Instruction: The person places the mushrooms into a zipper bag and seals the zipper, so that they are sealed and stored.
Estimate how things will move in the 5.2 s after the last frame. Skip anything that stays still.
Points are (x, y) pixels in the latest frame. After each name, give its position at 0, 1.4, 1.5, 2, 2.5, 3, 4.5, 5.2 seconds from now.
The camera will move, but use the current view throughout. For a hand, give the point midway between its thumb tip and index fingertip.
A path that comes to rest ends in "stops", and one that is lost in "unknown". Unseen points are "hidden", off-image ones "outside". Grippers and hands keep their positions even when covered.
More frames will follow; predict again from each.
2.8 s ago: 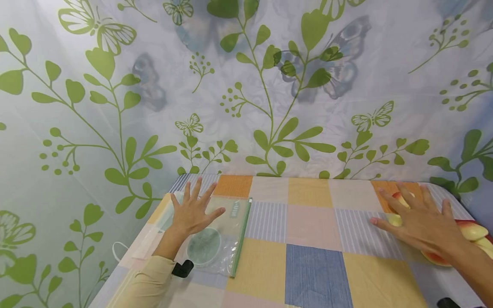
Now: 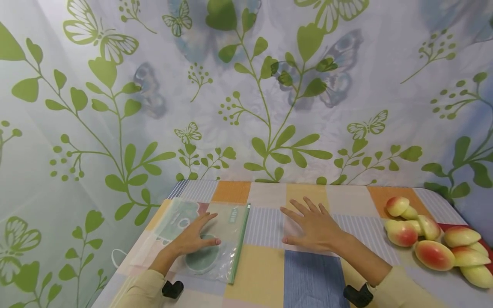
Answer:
right hand: (286, 224) (245, 241) (244, 242) (240, 246) (239, 248) stops

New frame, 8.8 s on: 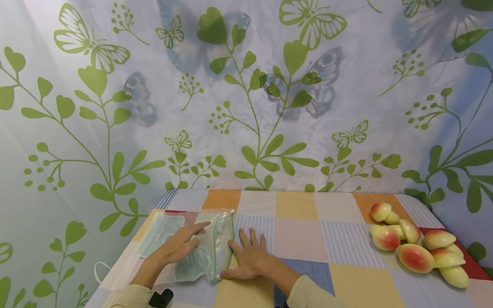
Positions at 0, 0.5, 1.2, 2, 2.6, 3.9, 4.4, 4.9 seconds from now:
left hand: (207, 232) (210, 232) (211, 234) (221, 240) (215, 240) (217, 235) (216, 237) (220, 249)

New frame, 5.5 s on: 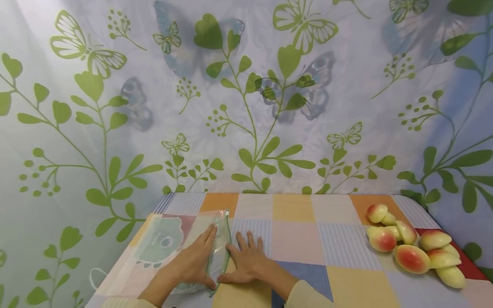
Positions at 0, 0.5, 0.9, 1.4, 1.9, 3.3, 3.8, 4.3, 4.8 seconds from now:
right hand: (225, 261) (229, 257) (249, 244) (270, 236) (291, 230) (338, 227) (356, 230) (372, 234) (386, 238)

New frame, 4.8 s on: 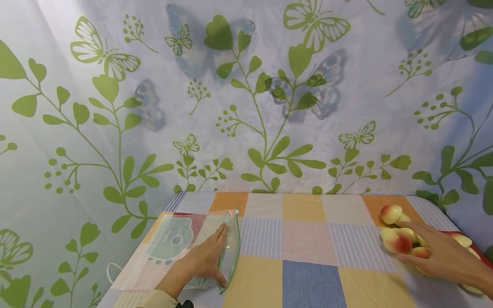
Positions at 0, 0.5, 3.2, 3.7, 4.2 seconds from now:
right hand: (402, 240) (428, 245) unknown

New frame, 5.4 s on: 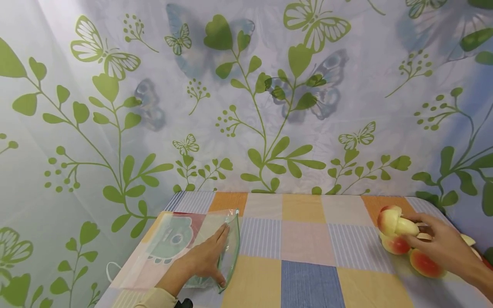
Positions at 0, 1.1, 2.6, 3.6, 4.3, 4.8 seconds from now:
yellow toy mushroom with red-tipped cap: (396, 223) (361, 222) (311, 221) (278, 228) (262, 229) (246, 232)
right hand: (406, 226) (370, 224) (319, 225) (286, 232) (268, 233) (253, 235)

